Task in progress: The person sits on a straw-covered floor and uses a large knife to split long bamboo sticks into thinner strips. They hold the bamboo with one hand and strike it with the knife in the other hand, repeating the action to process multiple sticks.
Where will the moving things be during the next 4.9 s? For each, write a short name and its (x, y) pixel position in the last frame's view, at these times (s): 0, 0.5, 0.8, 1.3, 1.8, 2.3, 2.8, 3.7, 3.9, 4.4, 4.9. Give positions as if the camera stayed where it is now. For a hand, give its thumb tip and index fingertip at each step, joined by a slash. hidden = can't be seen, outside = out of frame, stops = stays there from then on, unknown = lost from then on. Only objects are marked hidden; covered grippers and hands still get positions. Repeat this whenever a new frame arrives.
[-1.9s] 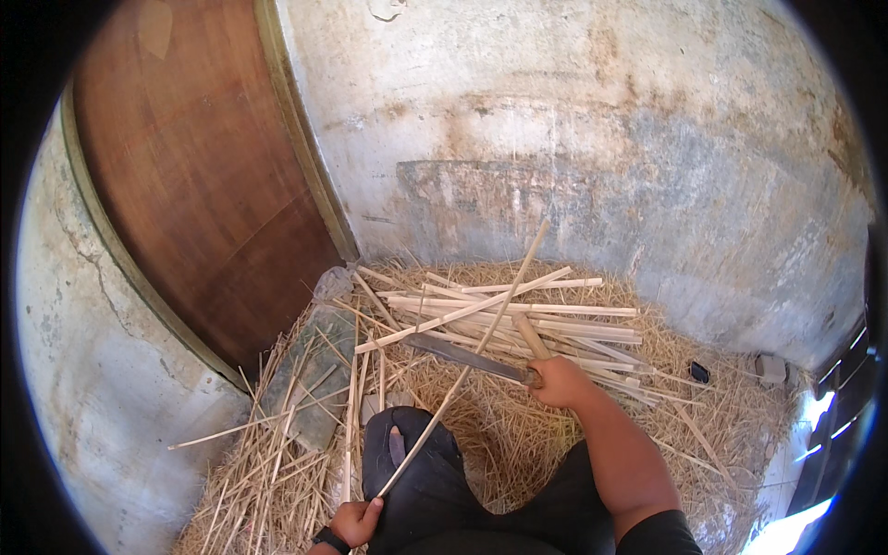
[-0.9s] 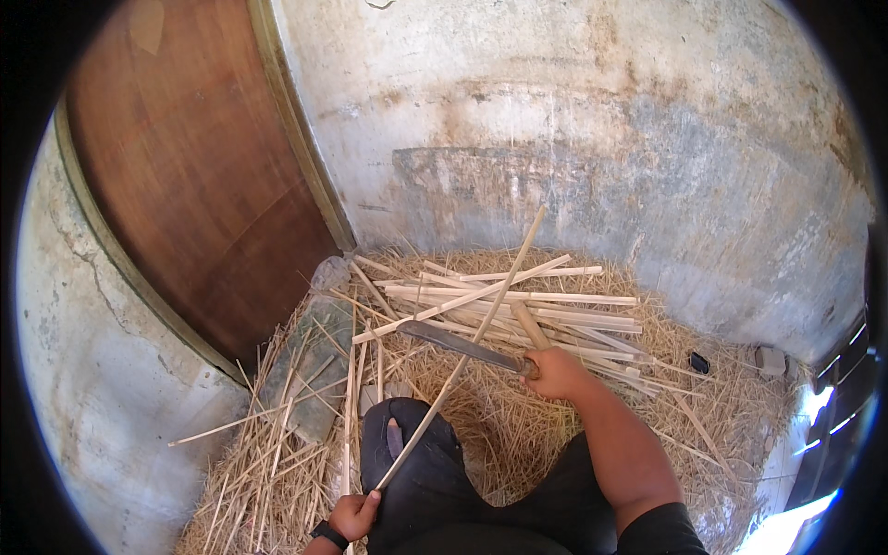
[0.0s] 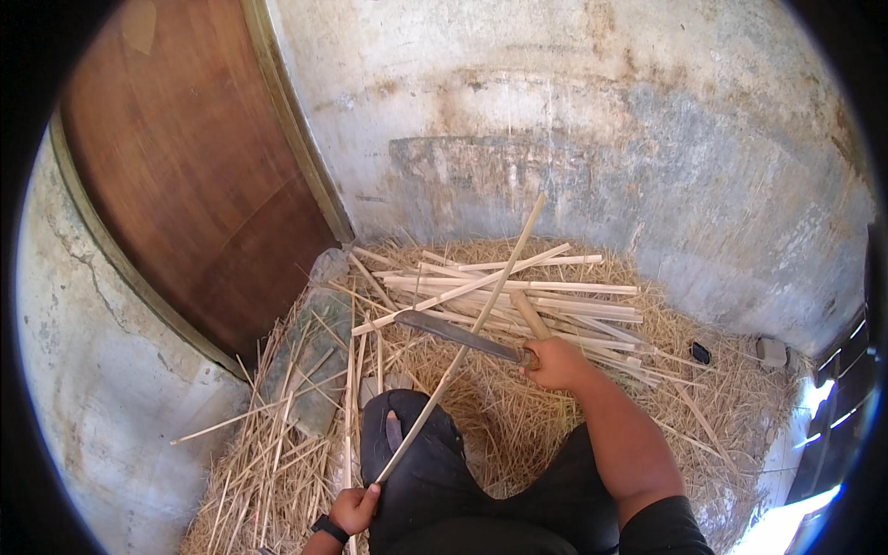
large knife: (472, 340) (472, 340) (470, 341) (467, 340) (467, 339) (466, 340) (465, 341) (455, 368) (476, 344) (474, 343) (467, 363)
right hand: (525, 372)/(526, 352) (522, 374)/(527, 358) (521, 377)/(527, 361) (519, 378)/(523, 357) (518, 377)/(525, 361) (519, 379)/(525, 364) (516, 377)/(523, 359) (517, 394)/(528, 377) (533, 376)/(538, 362) (535, 374)/(539, 361) (528, 385)/(531, 370)

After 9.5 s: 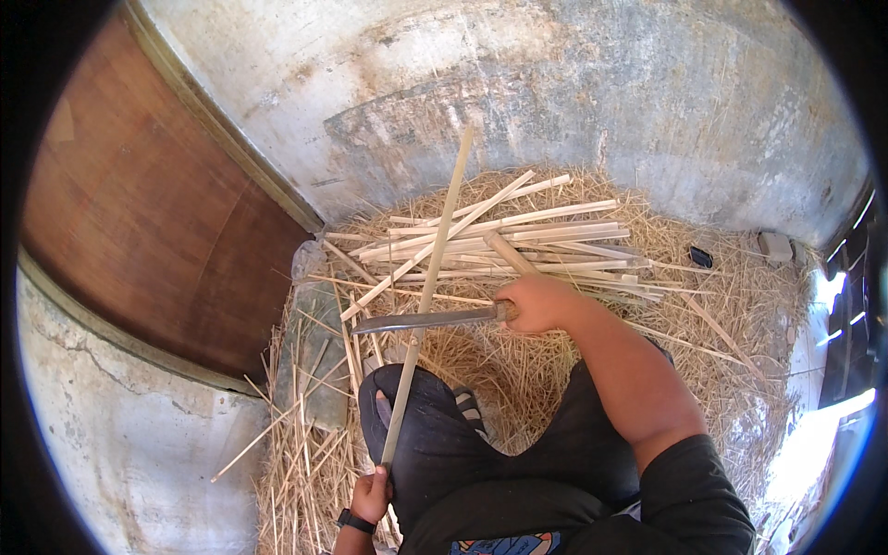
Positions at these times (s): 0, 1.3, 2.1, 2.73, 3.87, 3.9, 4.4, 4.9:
large knife: (436, 319) (429, 357) (439, 335) (434, 340) stops
right hand: (507, 330)/(505, 308) (505, 346)/(499, 332) (512, 333)/(511, 314) (509, 340)/(506, 323) stops

